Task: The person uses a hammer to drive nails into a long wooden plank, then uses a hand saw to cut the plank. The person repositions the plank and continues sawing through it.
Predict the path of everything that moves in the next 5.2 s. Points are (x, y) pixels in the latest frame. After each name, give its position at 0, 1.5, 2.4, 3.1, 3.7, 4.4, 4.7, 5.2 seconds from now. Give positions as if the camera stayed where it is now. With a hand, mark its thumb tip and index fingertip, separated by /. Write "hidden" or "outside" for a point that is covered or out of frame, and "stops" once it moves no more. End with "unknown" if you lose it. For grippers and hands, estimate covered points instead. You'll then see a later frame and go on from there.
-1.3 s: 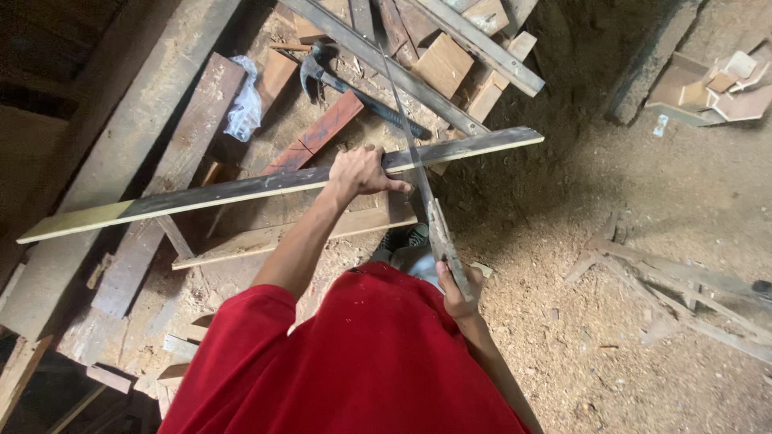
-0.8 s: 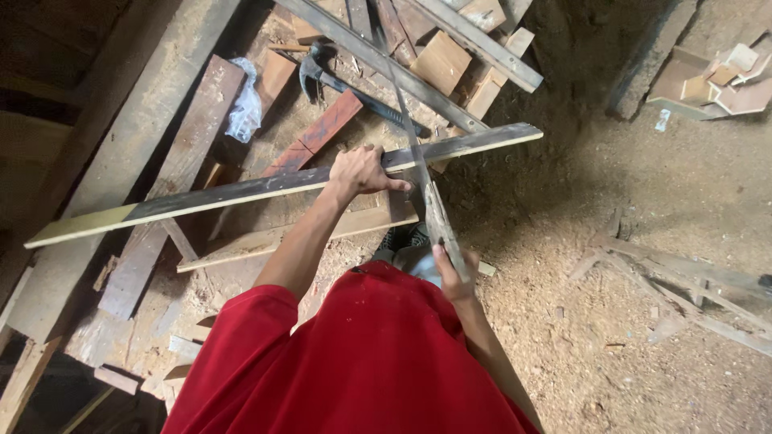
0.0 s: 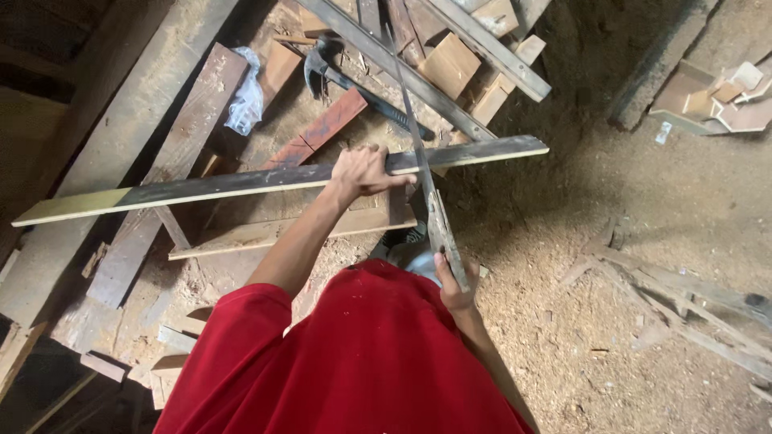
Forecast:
hand saw with wooden handle: (426, 178) (425, 197) (424, 163) (422, 173) (423, 184) (416, 185) (415, 201) (416, 168)
left hand: (414, 181)/(378, 162) (397, 158)/(381, 165) (393, 156)/(379, 164) (393, 155)/(379, 164) (388, 152)/(376, 163) (381, 150)/(371, 158) stops
right hand: (440, 259)/(440, 273) (439, 278)/(436, 289) (431, 247)/(428, 243) (428, 257)/(425, 251) (435, 258)/(432, 262) (431, 268)/(431, 280) (429, 274)/(429, 286) (425, 251)/(421, 247)

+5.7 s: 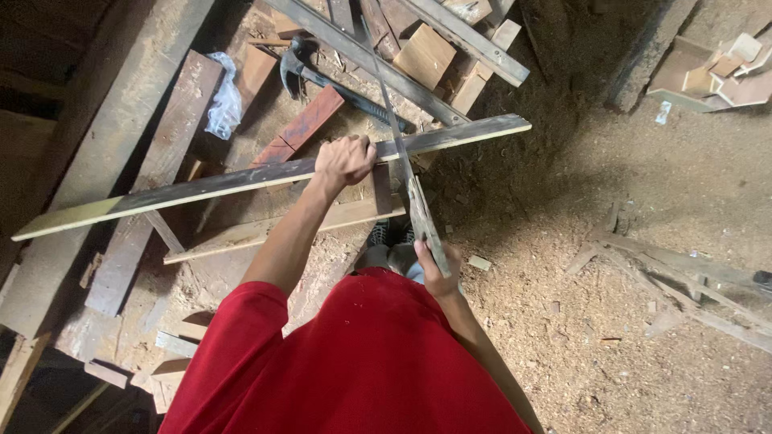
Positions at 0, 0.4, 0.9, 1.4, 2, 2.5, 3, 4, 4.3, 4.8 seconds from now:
hand saw with wooden handle: (405, 166) (405, 158) (406, 160) (406, 180) (420, 203) (417, 193) (413, 186) (401, 145) (421, 203) (421, 207)
right hand: (421, 246)/(419, 258) (424, 239)/(421, 246) (418, 242)/(419, 257) (421, 247)/(421, 255) (433, 273)/(430, 271) (434, 273)/(433, 272) (429, 258)/(429, 271) (420, 232)/(419, 229) (435, 276)/(436, 277) (432, 277)/(435, 281)

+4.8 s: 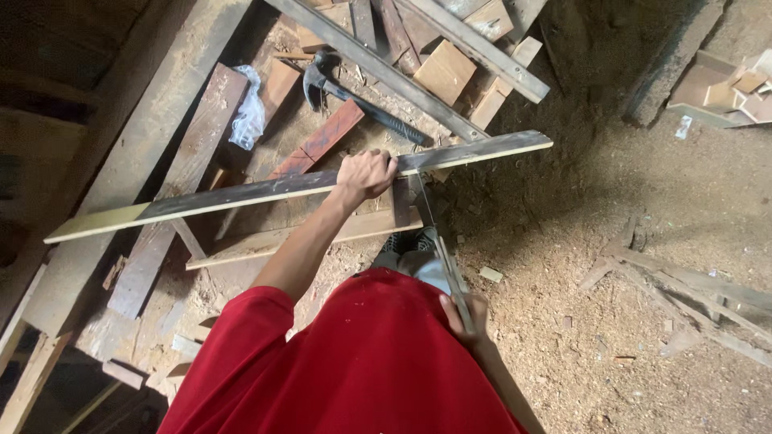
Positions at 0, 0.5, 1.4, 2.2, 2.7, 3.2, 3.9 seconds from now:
hand saw with wooden handle: (434, 225) (437, 230) (424, 193) (426, 205) (430, 208) (426, 195) (421, 176)
right hand: (443, 296)/(445, 299) (444, 295)/(447, 302) (433, 268)/(434, 271) (436, 277)/(436, 279) (438, 274)/(438, 277) (433, 270)/(435, 277) (426, 253)/(431, 258)

